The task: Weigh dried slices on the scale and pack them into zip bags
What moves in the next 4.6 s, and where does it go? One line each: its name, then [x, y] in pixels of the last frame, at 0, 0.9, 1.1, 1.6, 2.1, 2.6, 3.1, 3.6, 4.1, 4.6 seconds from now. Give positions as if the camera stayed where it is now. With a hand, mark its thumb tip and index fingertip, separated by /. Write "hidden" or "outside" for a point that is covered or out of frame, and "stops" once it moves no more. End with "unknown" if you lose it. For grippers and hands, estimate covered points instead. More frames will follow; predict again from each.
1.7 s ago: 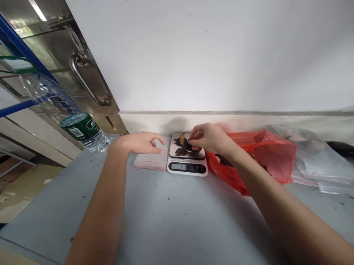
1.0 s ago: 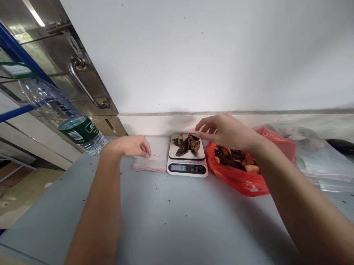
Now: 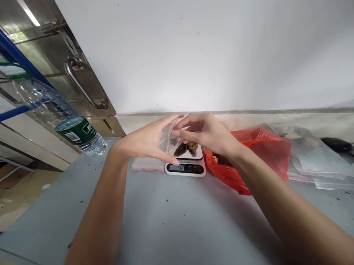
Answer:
clear zip bag: [165, 140] [155, 148] [156, 147] [156, 148] [155, 147] [156, 147] [165, 143] [168, 140] [165, 137] [166, 145]
bunch of dried brown slices: [186, 148] [186, 148] [186, 148] [186, 148] [182, 145] [183, 145] [183, 135] [181, 132] [168, 130] [166, 153]
left hand: [182, 165]/[181, 113] [164, 165]/[163, 137] [165, 165]/[163, 136] [165, 165]/[163, 137] [163, 164]/[162, 136] [166, 163]/[165, 139] [179, 163]/[174, 135] [187, 157]/[179, 139] [184, 147]/[181, 129] [179, 123]/[188, 120]
right hand: [172, 131]/[175, 132] [207, 132]/[208, 137] unknown

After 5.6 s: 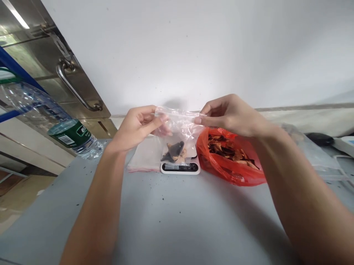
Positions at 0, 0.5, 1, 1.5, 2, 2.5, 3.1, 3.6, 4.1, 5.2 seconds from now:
clear zip bag: [178, 135] [180, 135] [181, 140] [187, 143] [192, 147] [188, 150] [179, 147] [187, 144] [318, 104] [303, 141]
bunch of dried brown slices: [175, 152] [172, 149] [177, 154] [184, 154] [190, 159] [185, 162] [175, 160] [182, 154] [305, 105] [296, 128]
left hand: [178, 119]/[169, 122] [174, 119]/[170, 128] [173, 125]/[175, 134] [180, 129]/[180, 140] [186, 129]/[185, 142] [181, 130]/[180, 144] [168, 129]/[171, 139] [193, 122]/[194, 126] [230, 136]/[227, 145] [209, 169]/[215, 178]
right hand: [188, 124]/[203, 128] [197, 135]/[214, 134] [195, 136]/[212, 137] [191, 135]/[211, 135] [187, 136]/[202, 139] [181, 138]/[195, 143] [181, 138]/[197, 142] [192, 149]/[192, 147] [332, 115]/[304, 98] [238, 166]/[223, 155]

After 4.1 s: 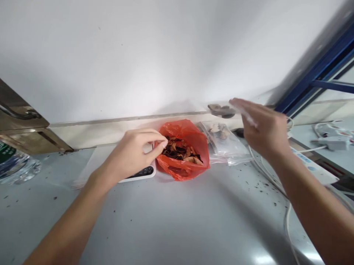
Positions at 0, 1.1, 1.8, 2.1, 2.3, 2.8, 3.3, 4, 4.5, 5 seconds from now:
clear zip bag: [230, 110] [229, 138] stops
bunch of dried brown slices: [221, 111] [223, 129] stops
bunch of dried brown slices: hidden hidden [165, 152] [167, 150] [169, 148] [96, 140] [109, 153] [112, 152] [114, 153] [112, 155]
left hand: [165, 142]/[166, 149] [158, 173]/[162, 181] [158, 169]/[162, 181] [157, 161]/[163, 169] [152, 153]/[158, 157] [110, 147]/[116, 143] [111, 164]/[117, 155] [115, 162]/[121, 153] stops
right hand: [233, 119]/[220, 107] [186, 164]/[177, 156] [171, 165]/[168, 160] unknown

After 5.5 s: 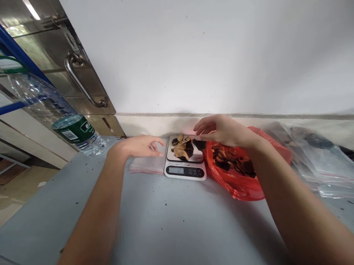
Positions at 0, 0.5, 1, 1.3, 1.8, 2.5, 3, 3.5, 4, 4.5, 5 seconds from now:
dark dried slice: [199, 144] [213, 145] hidden hidden hidden hidden hidden hidden hidden hidden hidden
tan dried slice: hidden hidden hidden [188, 142] [194, 141] [209, 141] hidden hidden hidden hidden hidden
left hand: [164, 156]/[163, 147] [153, 172]/[153, 158] [162, 159]/[159, 154] [158, 160]/[155, 153] [145, 171]/[149, 166] [149, 159]/[147, 162] [156, 162]/[157, 158] [160, 162]/[157, 162] [156, 162]/[154, 160] stops
right hand: [194, 137]/[194, 135] [207, 139]/[201, 136] [184, 154]/[186, 156] [189, 148]/[187, 145] [198, 142]/[199, 139] [212, 142]/[213, 139] [181, 152]/[186, 153] [201, 149]/[198, 148] [202, 143]/[195, 148] [223, 146]/[224, 154] [194, 153]/[194, 150]

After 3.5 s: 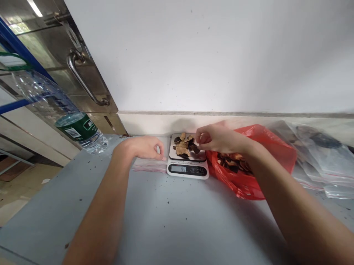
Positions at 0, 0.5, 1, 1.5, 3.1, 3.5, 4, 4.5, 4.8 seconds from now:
clear zip bag: [150, 158] [150, 158] [150, 158] [150, 158] [152, 150] [158, 144] [171, 135] [153, 146] [154, 148]
left hand: [162, 160]/[159, 160] [159, 160]/[157, 158] [155, 159]/[153, 157] [156, 160]/[154, 159] [154, 148]/[152, 143] [161, 131]/[155, 128] [181, 155]/[181, 122] [161, 153]/[159, 135] [163, 156]/[161, 137]
right hand: [204, 148]/[201, 146] [205, 142]/[198, 147] [227, 145]/[228, 152] [196, 152]/[197, 148] [222, 140]/[218, 145] [169, 136]/[178, 148] [183, 135]/[176, 131] [179, 152]/[180, 128] [179, 156]/[175, 139]

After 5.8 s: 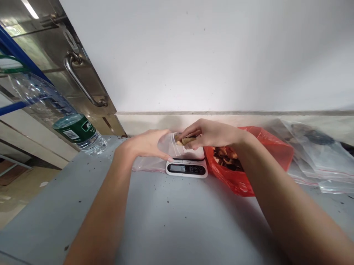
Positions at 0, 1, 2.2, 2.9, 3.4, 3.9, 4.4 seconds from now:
clear zip bag: [165, 147] [150, 147] [187, 142] [186, 140] [190, 143] [187, 141] [193, 147]
bunch of dried brown slices: [187, 139] [140, 156] [194, 155] [186, 152] [190, 155] [183, 153] [190, 159]
left hand: [176, 162]/[172, 137] [161, 149]/[156, 138] [191, 138]/[187, 127] [186, 129]/[183, 127] [183, 126]/[183, 135] [186, 122]/[186, 127] [192, 127]/[188, 135]
right hand: [191, 146]/[187, 149] [177, 147]/[169, 153] [189, 120]/[210, 123] [205, 134]/[220, 136] [200, 136]/[222, 139] [195, 132]/[214, 137] [185, 133]/[210, 138]

